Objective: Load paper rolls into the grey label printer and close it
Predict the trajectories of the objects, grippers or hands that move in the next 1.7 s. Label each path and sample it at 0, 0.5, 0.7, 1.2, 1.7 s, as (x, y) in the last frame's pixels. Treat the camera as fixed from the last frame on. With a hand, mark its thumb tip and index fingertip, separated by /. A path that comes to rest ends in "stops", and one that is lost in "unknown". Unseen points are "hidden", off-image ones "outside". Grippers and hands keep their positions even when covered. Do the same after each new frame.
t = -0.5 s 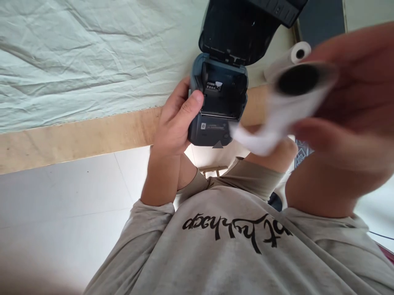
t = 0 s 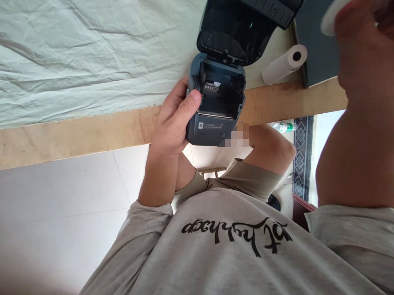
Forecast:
white paper roll with wide black core: (292, 49) (295, 27) stops
white paper roll with narrow core: (285, 65) (285, 65) (282, 67) (265, 85) hidden

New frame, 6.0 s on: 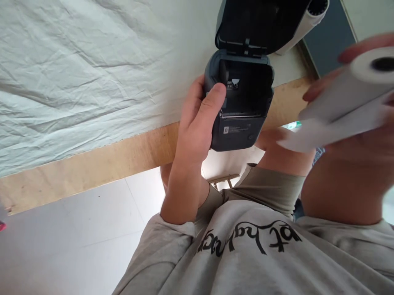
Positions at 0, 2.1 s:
white paper roll with wide black core: (305, 26) (254, 78)

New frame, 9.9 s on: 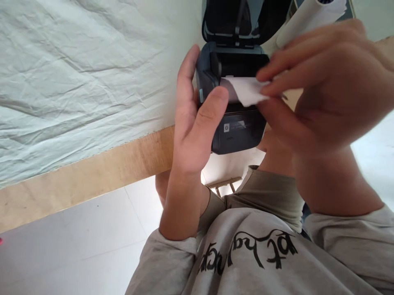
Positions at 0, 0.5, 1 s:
grey label printer: (235, 102) (234, 96) (240, 91)
white paper roll with narrow core: (244, 89) (243, 97) (252, 121)
left hand: (214, 76)/(208, 52) (242, 123)/(204, 43) (254, 130)/(215, 44)

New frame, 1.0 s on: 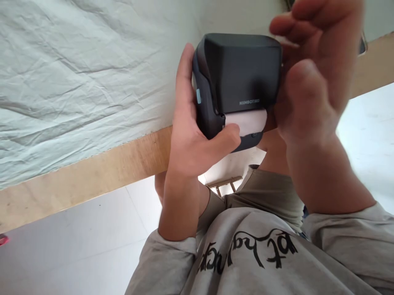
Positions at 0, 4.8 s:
grey label printer: (235, 92) (225, 100)
left hand: (250, 132)/(209, 44) (223, 86)/(212, 59)
right hand: (296, 67)/outside (248, 92)/(240, 101)

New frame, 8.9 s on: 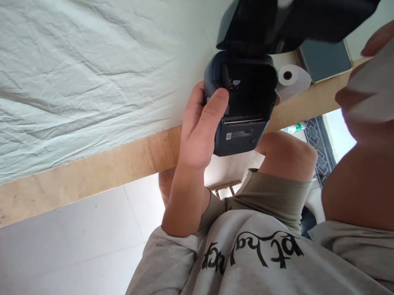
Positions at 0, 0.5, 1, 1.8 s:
white paper roll with narrow core: (292, 81) (292, 81) (292, 81) (295, 96)
left hand: (220, 83)/(233, 89) (214, 82)/(231, 85) (204, 77)/(231, 86) (217, 80)/(229, 85)

